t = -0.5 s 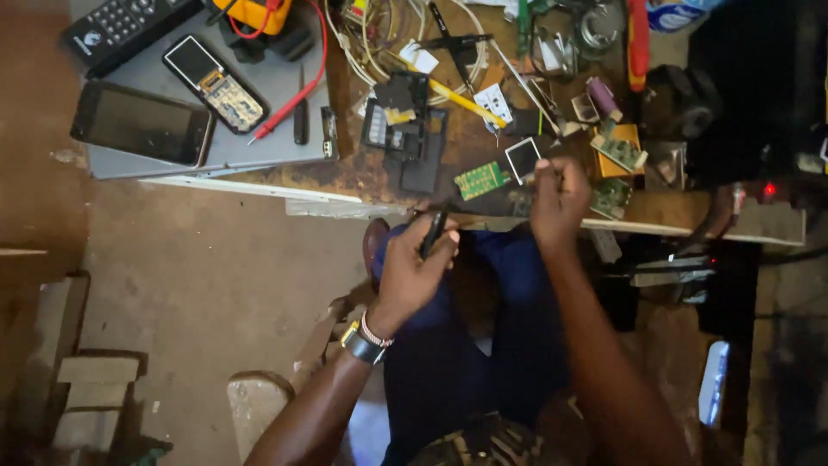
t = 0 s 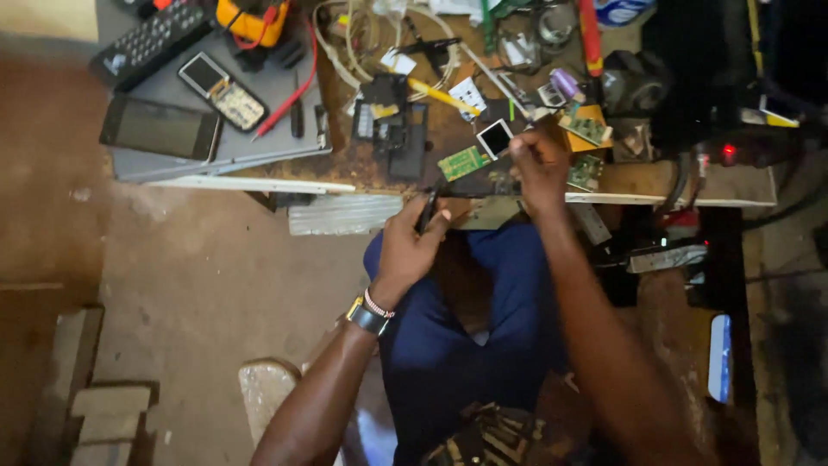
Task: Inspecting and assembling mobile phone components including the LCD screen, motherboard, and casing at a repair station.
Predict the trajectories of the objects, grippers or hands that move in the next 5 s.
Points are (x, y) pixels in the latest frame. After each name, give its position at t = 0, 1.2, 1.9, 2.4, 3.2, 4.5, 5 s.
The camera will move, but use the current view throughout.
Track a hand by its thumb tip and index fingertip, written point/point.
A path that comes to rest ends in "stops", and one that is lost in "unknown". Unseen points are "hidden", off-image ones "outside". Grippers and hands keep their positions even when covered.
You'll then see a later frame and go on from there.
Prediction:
black phone front casing with white keypad: (426, 214) (438, 218) (436, 41) (445, 49) stops
small white-framed LCD screen: (495, 138) (510, 128) (512, 128) (511, 133) (464, 181) (460, 199) (471, 207)
left hand: (444, 214)/(444, 208) (449, 228)/(447, 210) (462, 70)/(462, 44) (463, 199)/(471, 190) (459, 205)/(460, 185) (465, 211)/(455, 184) (477, 217)/(467, 191)
right hand: (517, 139)/(516, 140) (527, 128)/(520, 141) (529, 130)/(523, 139) (523, 132)/(519, 142) (479, 194)/(480, 183) (709, 177)/(726, 180) outside

